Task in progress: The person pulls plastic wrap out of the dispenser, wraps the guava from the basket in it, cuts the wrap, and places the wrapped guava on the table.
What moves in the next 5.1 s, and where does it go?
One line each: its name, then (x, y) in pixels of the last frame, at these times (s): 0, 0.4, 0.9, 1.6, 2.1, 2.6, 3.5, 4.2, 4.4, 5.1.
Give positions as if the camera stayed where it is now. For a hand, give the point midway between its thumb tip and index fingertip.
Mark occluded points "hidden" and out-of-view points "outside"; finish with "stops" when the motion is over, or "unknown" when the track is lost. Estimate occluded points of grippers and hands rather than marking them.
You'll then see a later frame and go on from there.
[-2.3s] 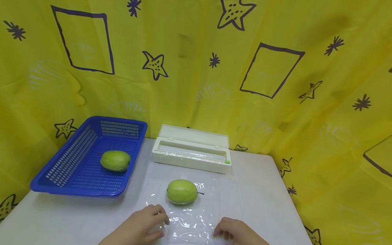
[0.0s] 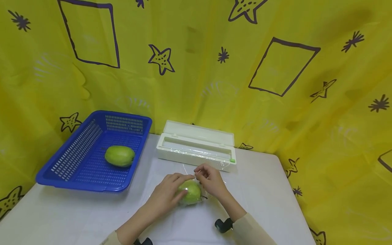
left hand: (193, 185) (192, 186) (187, 186) (169, 197) (186, 178) (189, 179) (168, 189) (181, 183) (182, 181) (192, 178)
right hand: (198, 174) (206, 173) (189, 191) (192, 191) (192, 192) (190, 191) (184, 185) (185, 187) stops

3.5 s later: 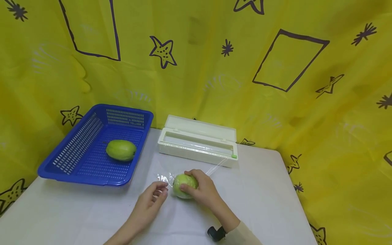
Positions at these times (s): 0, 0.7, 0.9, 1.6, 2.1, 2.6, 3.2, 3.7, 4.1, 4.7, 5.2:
green guava: (186, 186) (188, 184) (188, 185) (190, 185) (189, 184) (189, 185) (190, 185) (191, 184) (190, 183) (191, 182) (191, 179)
clear plastic wrap sheet: (186, 177) (190, 175) (190, 176) (192, 175) (192, 176) (192, 177) (194, 177) (195, 174) stops
left hand: (170, 185) (183, 179) (184, 176) (194, 173) (191, 174) (190, 175) (194, 176) (193, 173) (192, 172) (193, 171) (189, 173)
right hand: (185, 180) (186, 183) (187, 185) (188, 185) (207, 184) (206, 184) (202, 187) (195, 188) (192, 185) (193, 184) (196, 181)

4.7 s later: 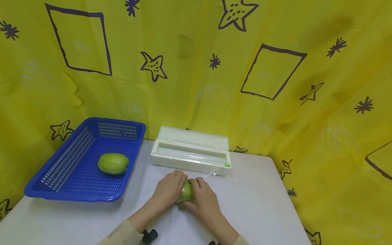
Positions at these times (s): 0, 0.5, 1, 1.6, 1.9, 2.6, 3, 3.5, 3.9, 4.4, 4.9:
green guava: (185, 192) (185, 189) (185, 188) (185, 187) (184, 184) (185, 178) (185, 176) (184, 173) (183, 173) (185, 173) (187, 172)
clear plastic wrap sheet: (188, 183) (187, 182) (185, 182) (186, 182) (185, 179) (185, 174) (185, 173) (184, 170) (183, 171) (185, 171) (187, 170)
left hand: (187, 180) (183, 183) (185, 189) (185, 185) (185, 184) (186, 176) (186, 175) (186, 172) (184, 172) (187, 176) (186, 175)
right hand: (187, 193) (191, 190) (189, 190) (187, 190) (189, 186) (190, 181) (190, 178) (189, 178) (188, 175) stops

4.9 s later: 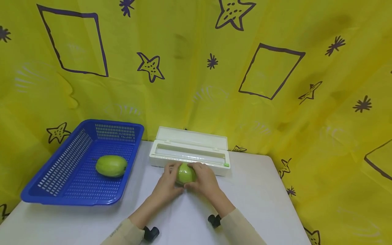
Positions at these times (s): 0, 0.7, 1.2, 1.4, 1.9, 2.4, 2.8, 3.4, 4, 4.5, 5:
right hand: (189, 176) (187, 175) (190, 178) (190, 178) (191, 176) (190, 180) (191, 177) (187, 177) (186, 177) (193, 173) (211, 179)

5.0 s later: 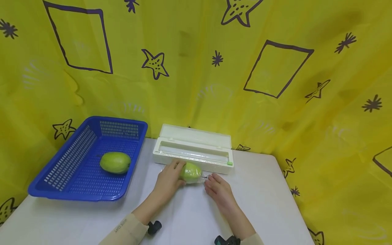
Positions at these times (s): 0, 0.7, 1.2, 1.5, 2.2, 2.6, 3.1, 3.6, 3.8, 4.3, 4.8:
right hand: (214, 178) (198, 174) (199, 173) (200, 174) (199, 173) (200, 174) (198, 174) (201, 173) (200, 171) (195, 171) (195, 170)

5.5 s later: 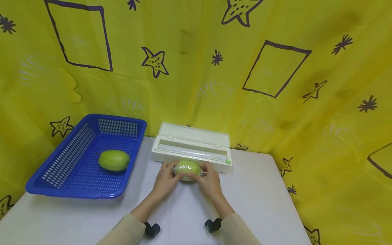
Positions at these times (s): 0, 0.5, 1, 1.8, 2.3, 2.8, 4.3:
small green cutter slider: (228, 161) (228, 161) (226, 160) (213, 158) (207, 157) (196, 157) hidden
left hand: (184, 167) (181, 166) (156, 155) (158, 151) (158, 150) (159, 150) (169, 161)
right hand: (196, 171) (208, 170) (230, 161) (216, 159) (209, 159) (197, 158) (157, 151)

